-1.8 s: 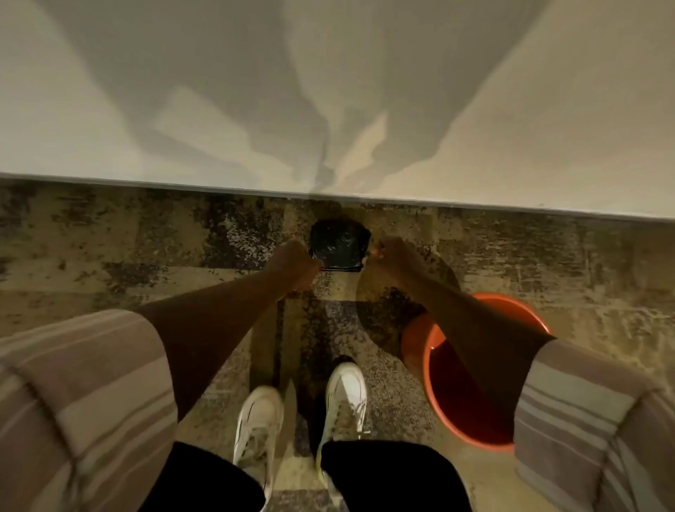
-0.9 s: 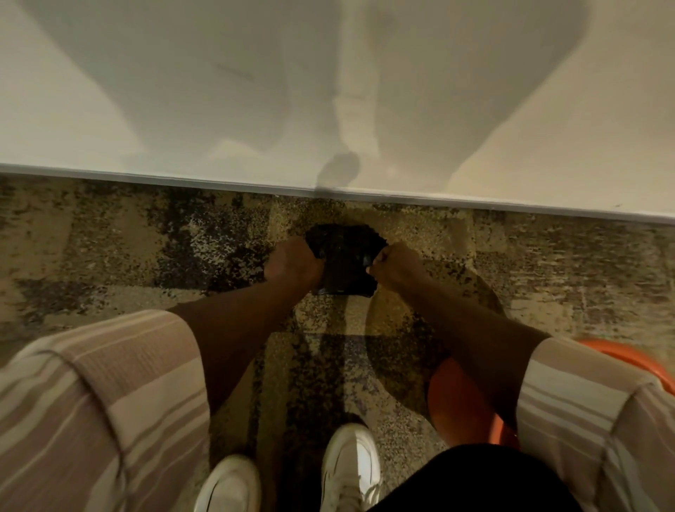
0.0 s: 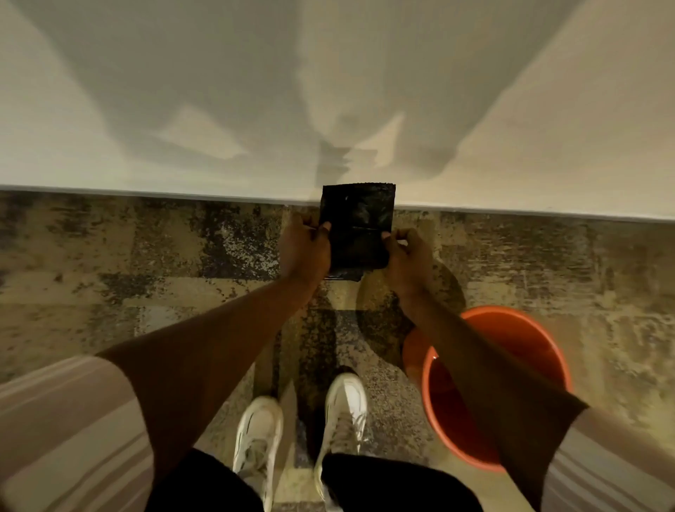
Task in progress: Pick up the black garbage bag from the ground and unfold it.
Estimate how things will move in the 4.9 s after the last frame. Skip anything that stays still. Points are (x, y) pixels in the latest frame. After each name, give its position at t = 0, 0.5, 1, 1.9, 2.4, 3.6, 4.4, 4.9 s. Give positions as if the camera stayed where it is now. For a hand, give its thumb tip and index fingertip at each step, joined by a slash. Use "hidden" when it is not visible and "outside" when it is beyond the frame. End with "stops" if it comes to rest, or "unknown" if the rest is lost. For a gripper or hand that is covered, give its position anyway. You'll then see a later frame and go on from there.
black garbage bag: (358, 226) (415, 224) hidden hidden hidden hidden hidden hidden
left hand: (325, 223)/(319, 224) (342, 167)/(328, 192) unknown
right hand: (387, 233)/(386, 242) (471, 203)/(435, 228) (632, 487)/(648, 369) unknown

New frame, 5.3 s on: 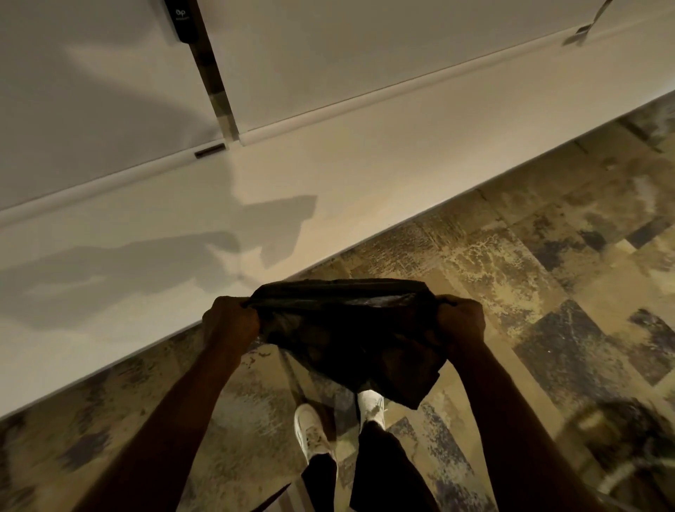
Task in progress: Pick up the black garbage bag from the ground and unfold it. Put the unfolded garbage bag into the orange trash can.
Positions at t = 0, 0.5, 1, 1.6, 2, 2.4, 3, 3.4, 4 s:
black garbage bag: (350, 334) (381, 340) (405, 328) (407, 199) (382, 320) (401, 335) (442, 319) (434, 315) (409, 327)
left hand: (247, 317)/(254, 313) (293, 325)/(303, 316) (316, 328)/(325, 317) (320, 262)/(320, 254) (308, 337)/(324, 339) (324, 323)/(340, 329) (374, 305)/(380, 301) (370, 306)/(378, 305) (355, 316)/(354, 321)
right hand: (439, 312)/(427, 304) (460, 333)/(453, 327) (457, 318)/(458, 319) (491, 224)/(495, 206) (453, 303)/(449, 307) (464, 298)/(467, 312) (506, 306)/(503, 321) (491, 304)/(482, 317) (453, 318)/(444, 327)

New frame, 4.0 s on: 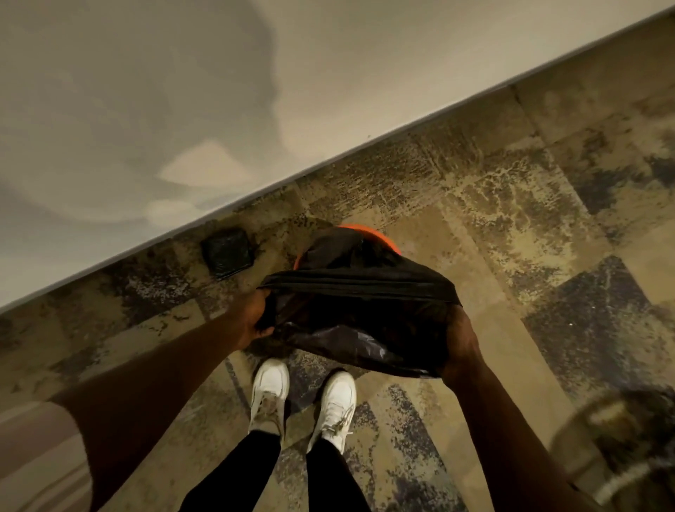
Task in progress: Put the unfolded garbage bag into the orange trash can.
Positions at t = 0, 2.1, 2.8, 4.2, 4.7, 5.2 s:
black garbage bag: (361, 311) (349, 296) (350, 305) (346, 297) (348, 290) (349, 287)
left hand: (267, 290)/(271, 294) (286, 266)/(285, 265) (284, 272)/(290, 272) (280, 266)/(283, 269) (290, 251)/(290, 245) (309, 242)/(306, 242)
right hand: (436, 300)/(421, 310) (408, 287)/(405, 288) (404, 306)/(398, 316) (412, 293)/(406, 292) (411, 258)/(410, 257) (400, 248)/(395, 241)

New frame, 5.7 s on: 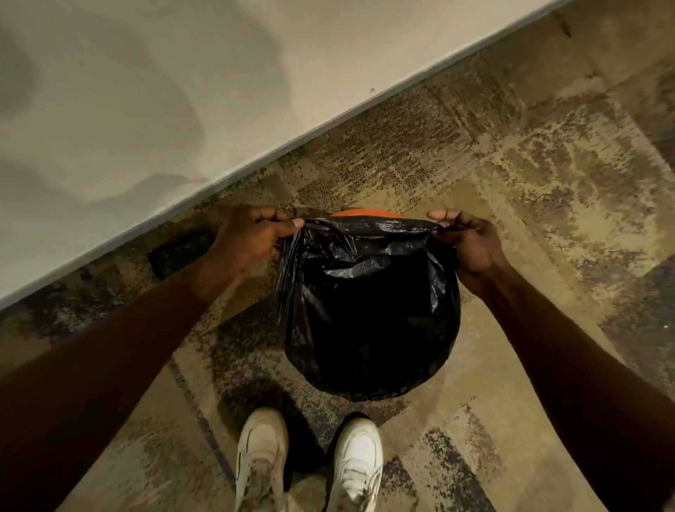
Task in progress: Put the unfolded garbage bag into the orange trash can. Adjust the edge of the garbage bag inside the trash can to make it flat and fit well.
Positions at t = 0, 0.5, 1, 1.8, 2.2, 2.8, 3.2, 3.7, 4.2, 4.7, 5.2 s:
left hand: (300, 223)/(297, 229) (295, 214)/(299, 220) (297, 215)/(299, 219) (274, 220)/(268, 249) (360, 357)/(323, 335) (345, 359)/(299, 338) (321, 309)/(303, 307) (293, 290)/(276, 289) (305, 291)/(302, 288) (301, 319)/(279, 329) (302, 328)/(303, 324)
right hand: (435, 238)/(428, 219) (424, 235)/(421, 209) (424, 225)/(416, 213) (454, 231)/(450, 239) (384, 322)/(391, 300) (358, 352)/(361, 324) (375, 304)/(380, 303) (446, 309)/(452, 315) (463, 308)/(443, 306) (438, 347)/(427, 333) (432, 353)/(425, 339)

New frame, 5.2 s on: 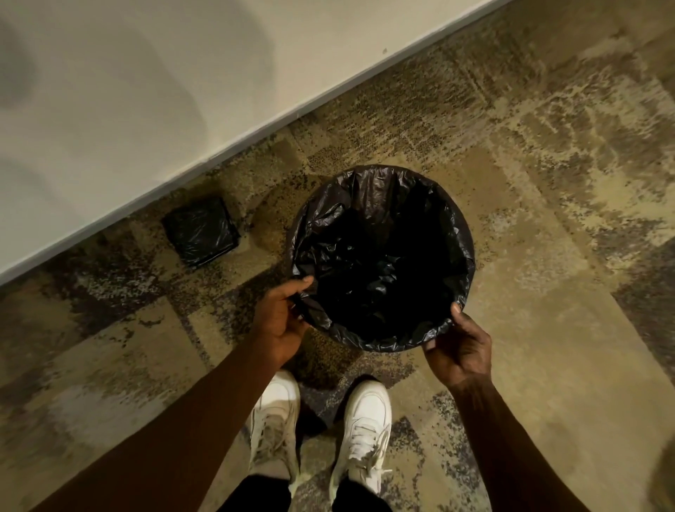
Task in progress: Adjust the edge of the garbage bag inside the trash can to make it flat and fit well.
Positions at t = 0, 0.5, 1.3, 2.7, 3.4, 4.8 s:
black garbage bag: (382, 258) (381, 259) (381, 260) (273, 131) (271, 124) (259, 100)
orange trash can: (382, 258) (382, 258) (381, 260) (272, 130) (270, 124) (259, 100)
left hand: (315, 283)/(317, 280) (314, 293)/(315, 293) (305, 276)/(297, 279) (210, 166)/(206, 175) (213, 157)/(204, 165) (215, 200)/(194, 225)
right hand: (444, 306)/(437, 295) (474, 299)/(463, 299) (456, 294)/(459, 287) (352, 148)/(364, 145) (349, 146)/(360, 146) (365, 167)/(378, 142)

